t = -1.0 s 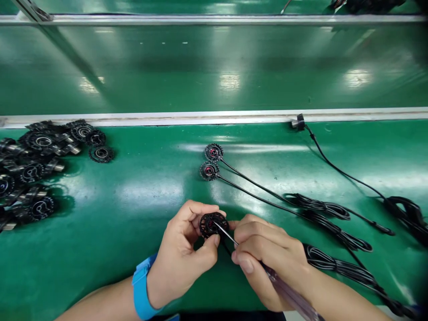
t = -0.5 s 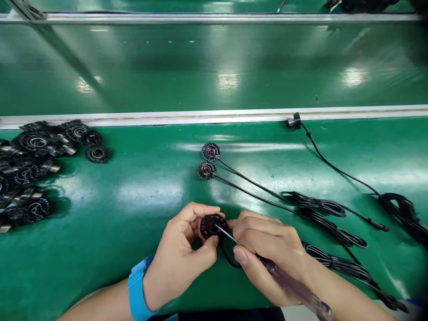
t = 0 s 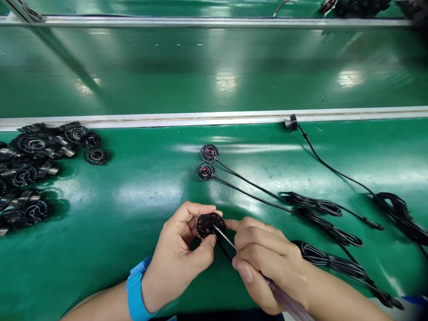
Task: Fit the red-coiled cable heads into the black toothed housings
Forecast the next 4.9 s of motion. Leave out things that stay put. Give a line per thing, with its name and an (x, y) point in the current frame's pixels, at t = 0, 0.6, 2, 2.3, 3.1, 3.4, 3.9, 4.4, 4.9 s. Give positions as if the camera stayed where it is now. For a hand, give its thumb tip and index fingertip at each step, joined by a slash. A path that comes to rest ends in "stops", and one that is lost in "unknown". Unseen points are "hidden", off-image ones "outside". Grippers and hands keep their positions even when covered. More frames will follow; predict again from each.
clear-handled screwdriver: (269, 282) (269, 284) (257, 284) (258, 280) (267, 283) (274, 281) (286, 265) (254, 249) (289, 227)
black cable with round red-coiled head: (210, 226) (210, 227) (209, 225) (210, 226) (212, 230) (213, 230) (207, 216) (203, 204) (198, 193)
left hand: (216, 236)/(215, 215) (217, 235)/(217, 216) (216, 235)/(214, 212) (214, 237)/(215, 214) (214, 244)/(224, 218) (216, 244)/(225, 218) (214, 226)/(212, 201) (212, 226)/(203, 187) (192, 198)/(191, 176)
right hand: (244, 262)/(238, 276) (242, 260)/(241, 279) (233, 258)/(228, 269) (232, 255)/(229, 269) (230, 261)/(247, 282) (243, 260)/(242, 278) (256, 226)/(239, 220) (221, 229)/(225, 224) (256, 201)/(258, 196)

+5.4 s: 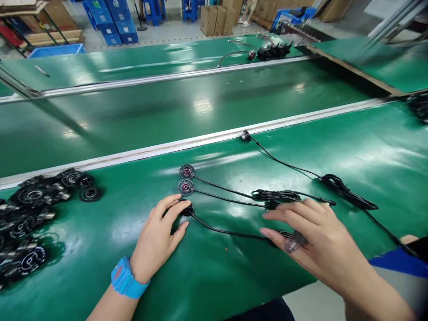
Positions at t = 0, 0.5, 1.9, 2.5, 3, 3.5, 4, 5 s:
clear-handled screwdriver: (294, 241) (302, 239) hidden hidden (211, 243) (234, 235) (226, 236) (218, 236)
black cable with round red-coiled head: (187, 210) (181, 210) (184, 184) stops
black cable with round red-coiled head: (246, 136) (246, 136) (242, 147) (221, 179) (190, 225) (188, 222) (193, 227) (188, 229)
left hand: (183, 219)/(188, 203) (183, 216)/(183, 199) (186, 220)/(184, 195) unknown
right hand: (266, 227)/(269, 219) (280, 228)/(279, 212) (236, 145)/(244, 146) unknown

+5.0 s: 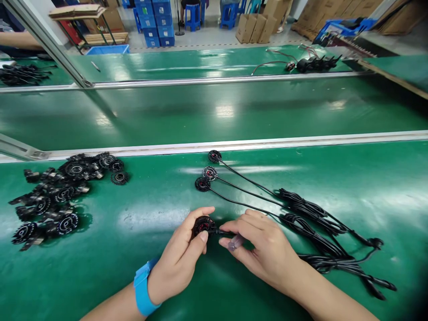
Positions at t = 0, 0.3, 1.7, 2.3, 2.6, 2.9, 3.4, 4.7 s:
clear-handled screwdriver: (235, 243) (236, 244) (225, 252) (226, 247) (246, 241) (275, 267) (253, 269) (258, 259)
black cable with round red-coiled head: (204, 228) (206, 229) (204, 237) (201, 234) (202, 230) (205, 237) (202, 237) (208, 242)
left hand: (203, 231)/(209, 210) (202, 235)/(209, 213) (207, 238)/(213, 227) (207, 237)/(210, 228) (208, 236)/(209, 222) (211, 242)/(214, 231) (210, 242)/(212, 230) (212, 250)/(217, 240)
right hand: (223, 238)/(223, 233) (225, 236)/(224, 240) (220, 237)/(219, 244) (214, 239)/(216, 240) (235, 238)/(229, 228) (252, 269)/(249, 262) (223, 248)/(217, 247) (224, 252)/(227, 258)

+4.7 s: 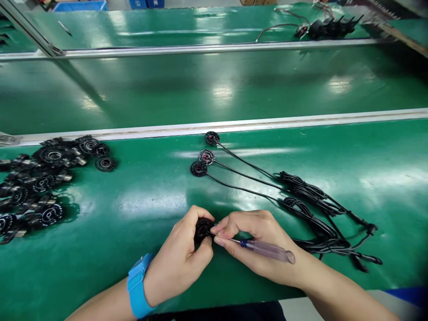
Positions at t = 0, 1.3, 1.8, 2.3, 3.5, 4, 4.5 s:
clear-handled screwdriver: (257, 247) (272, 256) (262, 260) (281, 257) (361, 262) hidden (357, 271)
black cable with round red-coiled head: (204, 230) (216, 230) (215, 227) (213, 225) (205, 212) (199, 191) (198, 189)
left hand: (208, 237)/(213, 227) (221, 246)/(226, 218) (222, 238)/(224, 212) (220, 233)/(221, 207) (210, 222)/(208, 198) (199, 206)/(205, 191) (199, 207)/(202, 196)
right hand: (221, 240)/(224, 246) (243, 224)/(220, 233) (235, 226)/(218, 228) (240, 222)/(221, 222) (289, 217)/(280, 195) (387, 220)/(407, 207) (342, 251)/(332, 252)

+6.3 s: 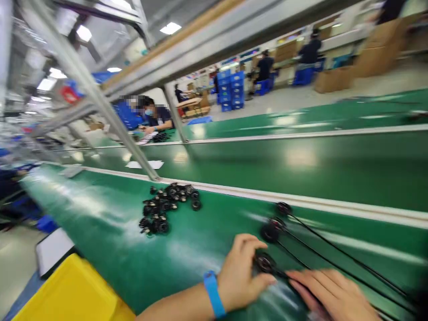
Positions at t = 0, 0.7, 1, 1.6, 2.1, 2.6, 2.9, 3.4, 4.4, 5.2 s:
clear-handled screwdriver: (314, 314) outside outside (292, 271) (291, 272) (297, 253) (294, 254) (304, 244) (299, 251) hidden
black cable with round red-coiled head: (270, 233) (270, 233) (270, 233) (261, 240) (261, 241) (262, 250) stops
black cable with round red-coiled head: (265, 262) (263, 274) (261, 273) (258, 268) stops
black cable with round red-coiled head: (277, 225) (277, 225) (277, 225) (277, 225) (277, 225) (273, 225) (268, 224) (272, 242) stops
black cable with round red-coiled head: (283, 210) (283, 210) (283, 210) (283, 210) (283, 210) (283, 210) (283, 210) (283, 210) (271, 223) (271, 225)
black toothed housing: (196, 205) (196, 205) (196, 205) (196, 205) (196, 205) (196, 205) (196, 205) (196, 205) (196, 205) (210, 212)
black toothed housing: (195, 192) (195, 192) (195, 192) (195, 192) (195, 192) (195, 192) (195, 192) (195, 192) (195, 192) (206, 201)
left hand: (277, 287)/(267, 246) (271, 278)/(272, 272) (270, 277)/(274, 274) (265, 243)/(272, 226) (265, 244)/(272, 240) (272, 217)/(271, 205) (277, 230)/(285, 227) (279, 227)/(273, 221) (283, 231)/(281, 218) (214, 206)/(209, 193)
right hand: (292, 285)/(284, 274) (298, 288)/(291, 281) (295, 292)/(290, 285) (280, 252)/(277, 250) (278, 251)/(274, 249) (289, 236)/(287, 236) (287, 238)/(286, 238) (297, 230)/(297, 221) (294, 235)/(290, 232) (256, 289)/(248, 288)

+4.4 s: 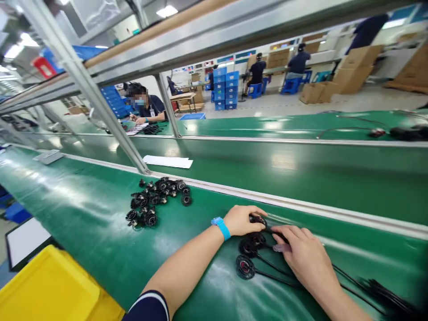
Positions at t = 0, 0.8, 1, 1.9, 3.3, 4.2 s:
black toothed housing: (187, 200) (201, 209) (206, 212) stops
black toothed housing: (186, 192) (197, 199) (201, 202) (209, 204) stops
black toothed housing: (181, 185) (181, 185) (184, 186) (197, 188) (214, 195) (214, 195)
left hand: (268, 229)/(267, 218) (205, 204)/(201, 191) (207, 202)/(201, 184) (203, 202)/(198, 190) (204, 197)/(200, 186) (189, 197)/(180, 189)
right hand: (277, 233)/(274, 230) (242, 283)/(235, 283) (241, 283)/(234, 282) (241, 281)/(235, 284) (238, 278)/(234, 278) (241, 279)/(235, 281)

